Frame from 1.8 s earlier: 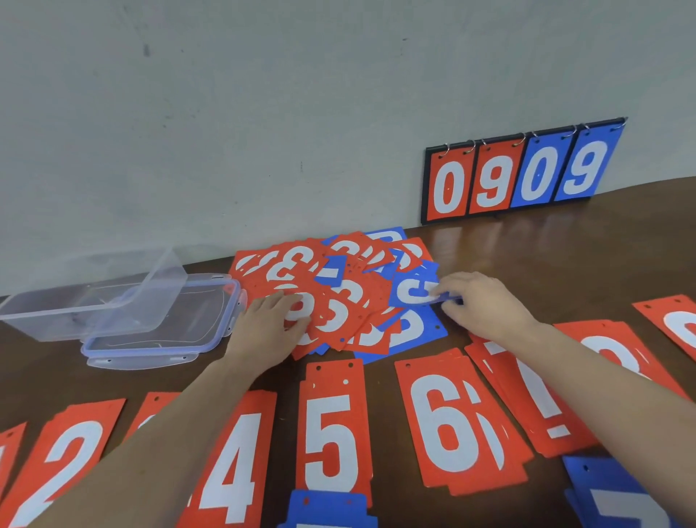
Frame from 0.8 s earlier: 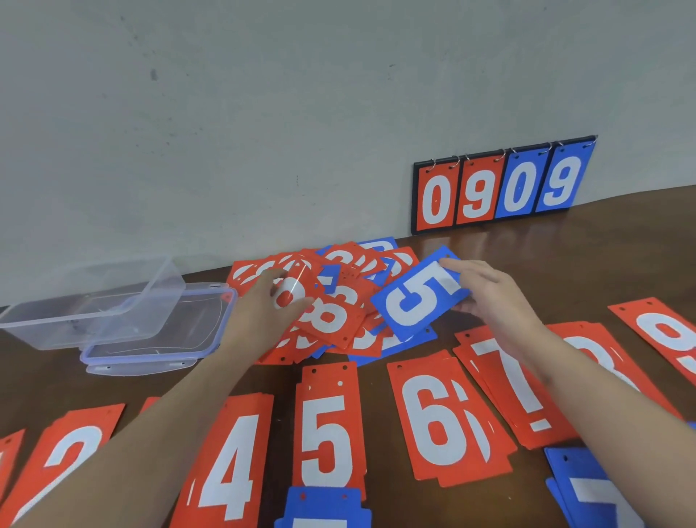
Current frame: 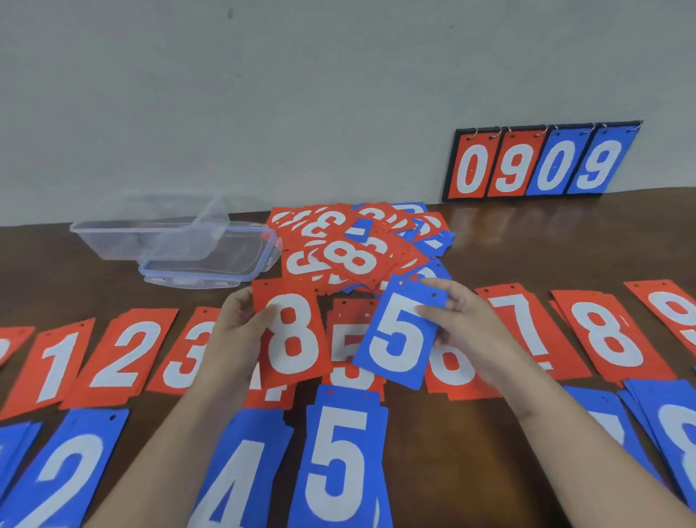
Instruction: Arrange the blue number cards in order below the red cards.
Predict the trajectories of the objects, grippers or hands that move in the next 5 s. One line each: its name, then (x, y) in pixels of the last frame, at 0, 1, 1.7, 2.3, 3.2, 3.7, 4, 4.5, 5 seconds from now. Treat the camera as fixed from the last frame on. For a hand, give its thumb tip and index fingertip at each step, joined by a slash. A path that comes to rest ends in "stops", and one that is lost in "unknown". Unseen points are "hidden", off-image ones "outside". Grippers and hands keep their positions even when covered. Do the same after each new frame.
blue number 5 card: (399, 332) (349, 437) stops
red number 8 card: (290, 332) (343, 364) (566, 322) (587, 321) stops
blue number 7 card: (358, 231) (358, 231) (358, 231) (358, 231) (358, 231) (358, 231) (355, 233) (392, 236) (401, 236)
red number 8 card: (350, 257) (350, 257) (350, 257) (350, 257) (350, 257) (350, 257) (347, 259) (336, 264) (338, 261)
left hand: (274, 304)/(267, 291) (319, 322)/(310, 308) (556, 291)/(546, 274) (547, 292)/(551, 270) (323, 285)/(321, 269) (345, 263)/(338, 243) (343, 264)/(336, 255) (350, 271)/(333, 251) (345, 266)/(327, 239)
right hand: (415, 306)/(418, 286) (431, 366)/(429, 346) (695, 373)/(694, 360) (686, 349)/(676, 336) (428, 293)/(424, 283) (403, 250)/(391, 248) (366, 234)/(356, 219) (407, 243)/(412, 252) (394, 252)/(410, 214)

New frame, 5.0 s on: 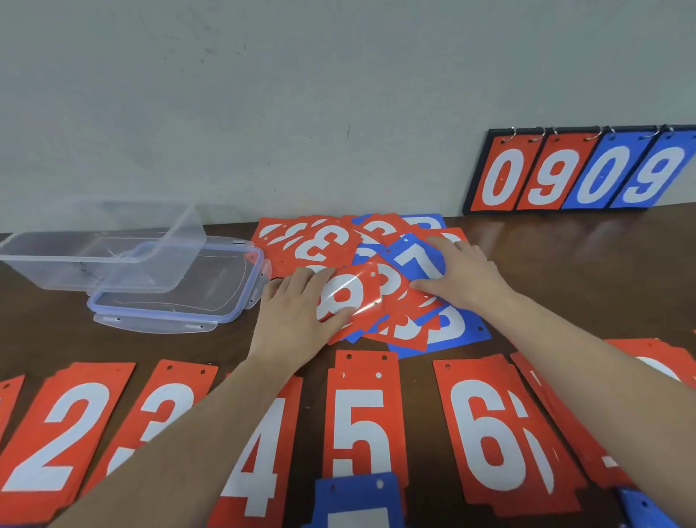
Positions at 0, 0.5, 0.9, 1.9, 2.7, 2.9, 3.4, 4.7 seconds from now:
blue number 7 card: (418, 259) (453, 263) (447, 364) outside outside stops
red number 8 card: (343, 297) (313, 294) (303, 373) (338, 473) (562, 440) (608, 417) (657, 383) (657, 383)
red number 8 card: (389, 283) (389, 283) (389, 283) (389, 283) (389, 283) (389, 283) (389, 283) (375, 287)
left hand: (351, 306)/(328, 267) (324, 280)/(311, 265) (299, 342)/(280, 315) (326, 419)/(310, 386) (558, 395)/(529, 358) (612, 376)/(591, 333) (645, 359)/(645, 319) (383, 307)/(363, 264)
right hand: (410, 282)/(430, 233) (468, 242)/(463, 245) (456, 370)/(482, 307) (574, 507)/(558, 470) outside outside outside (447, 277)/(438, 263)

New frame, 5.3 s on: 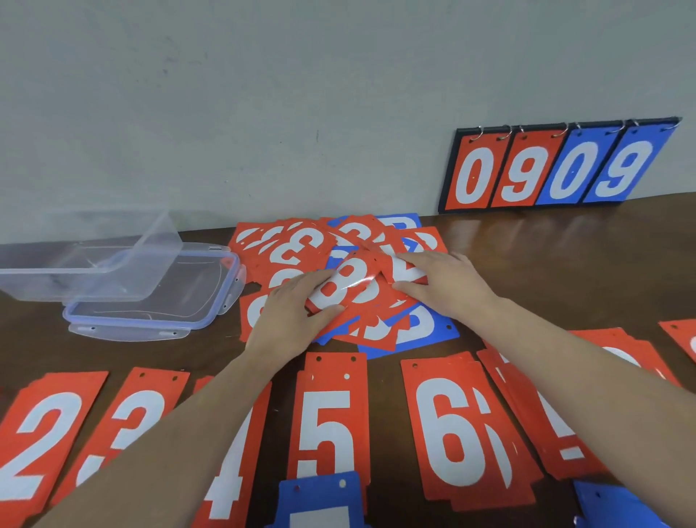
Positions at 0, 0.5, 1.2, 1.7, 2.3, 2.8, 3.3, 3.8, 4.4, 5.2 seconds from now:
red number 8 card: (343, 283) (315, 283) (282, 358) (335, 371) (435, 381) (432, 400) (601, 395) (631, 380) stops
red number 7 card: (400, 269) (420, 272) (448, 338) (558, 389) (617, 421) (547, 397) (550, 411) stops
red number 9 card: (257, 311) (257, 311) (257, 311) (257, 311) (257, 311) (257, 311) (257, 311) (257, 311) (257, 311) (293, 300)
left hand: (340, 303)/(329, 267) (313, 301)/(302, 258) (257, 373)/(257, 343) (329, 386)/(318, 353) (442, 400)/(387, 312) (412, 373)/(372, 327) (577, 357)/(551, 332) (595, 360)/(592, 315) (365, 347)/(365, 334) (306, 310)/(292, 284)
right hand: (393, 281)/(398, 249) (441, 286)/(457, 243) (472, 365)/(477, 342) (612, 363)/(593, 363) (634, 383)/(637, 347) (543, 354)/(539, 310) outside outside (506, 356)/(502, 354) (420, 291)/(409, 286)

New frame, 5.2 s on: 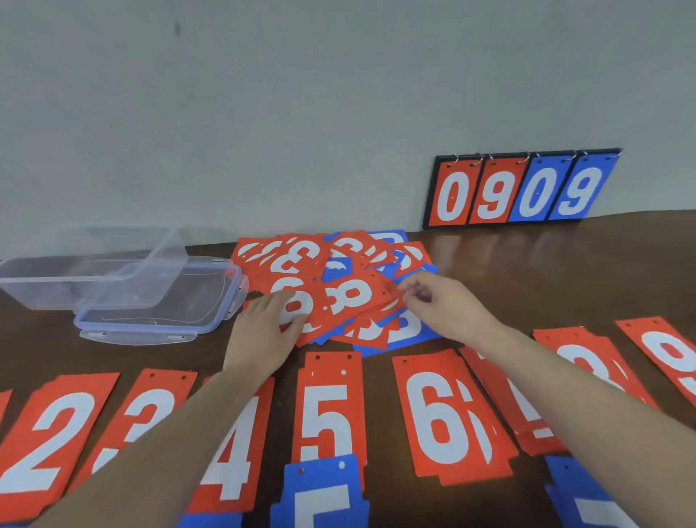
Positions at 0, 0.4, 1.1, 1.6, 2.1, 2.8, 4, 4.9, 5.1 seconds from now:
red number 3 card: (295, 256) (295, 256) (340, 258) (357, 255) (404, 262) (422, 357) (526, 399) (143, 426) (146, 430)
red number 9 card: (291, 307) (293, 311) (291, 308) (294, 300) (297, 287) (330, 371) (306, 358) (17, 459) (83, 431)
left hand: (305, 314)/(291, 292) (306, 312)/(289, 290) (303, 309)/(282, 281) (301, 309)/(276, 279) (317, 303)/(300, 266) (310, 348)/(308, 322) (309, 336)/(305, 326) outside outside
right hand: (406, 295)/(397, 291) (333, 262)/(318, 254) (335, 272)/(343, 259) (355, 257)/(359, 244) (406, 245)/(406, 240) (425, 332)/(426, 324) (545, 385)/(534, 378) (149, 406)/(158, 364) (158, 392)/(164, 355)

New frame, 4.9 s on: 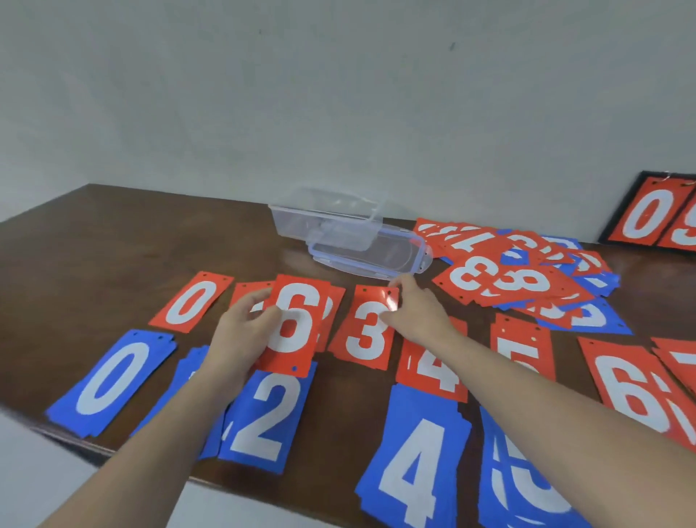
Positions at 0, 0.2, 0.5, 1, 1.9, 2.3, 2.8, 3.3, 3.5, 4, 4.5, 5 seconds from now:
red number 9 card: (291, 322) (328, 319) (427, 342) outside outside outside stops
red number 3 card: (471, 274) (471, 274) (471, 274) (471, 274) (471, 274) (471, 274) (471, 274) (473, 274) (472, 272) (467, 269) (468, 264) (476, 258)
red number 1 card: (471, 241) (471, 241) (471, 241) (471, 241) (471, 241) (471, 241) (471, 241) (471, 241) (473, 242) (480, 252) (489, 247) (570, 257)
left hand: (281, 302)/(276, 287) (319, 303)/(323, 285) (445, 317)/(441, 307) outside outside (653, 325)/(659, 319) (495, 289)/(492, 280) (484, 289)/(461, 264) (482, 288)/(462, 262) (461, 282)/(462, 263) (463, 271)/(451, 253) (464, 247)/(461, 241)
right hand: (380, 313)/(389, 286) (394, 302)/(398, 279) (493, 291)/(489, 270) outside outside outside (612, 310)/(602, 298) (539, 271)/(529, 265) (519, 249)/(505, 240) (490, 254)/(491, 240) (497, 251)/(495, 233) (568, 239)/(570, 243)

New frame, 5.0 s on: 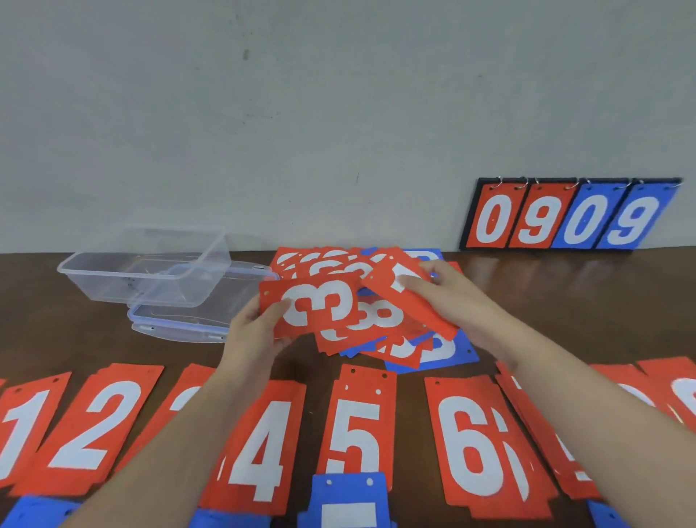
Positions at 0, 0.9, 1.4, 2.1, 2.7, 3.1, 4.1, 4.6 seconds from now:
red number 3 card: (313, 303) (204, 413) outside outside (21, 449) (175, 423) (185, 408) (185, 408)
red number 1 card: (409, 288) (356, 386) (192, 395) (91, 406) (63, 402) (44, 400) stops
left hand: (289, 297)/(289, 287) (174, 380)/(179, 367) outside outside outside (167, 391)/(166, 347) (342, 333)/(343, 312) (360, 335)/(354, 306)
right hand: (398, 273)/(409, 271) (344, 383)/(358, 335) (157, 396)/(163, 361) (8, 417)/(3, 403) (140, 349)/(143, 344) (273, 359)/(274, 350) (447, 330)/(438, 321) (415, 284)/(404, 277)

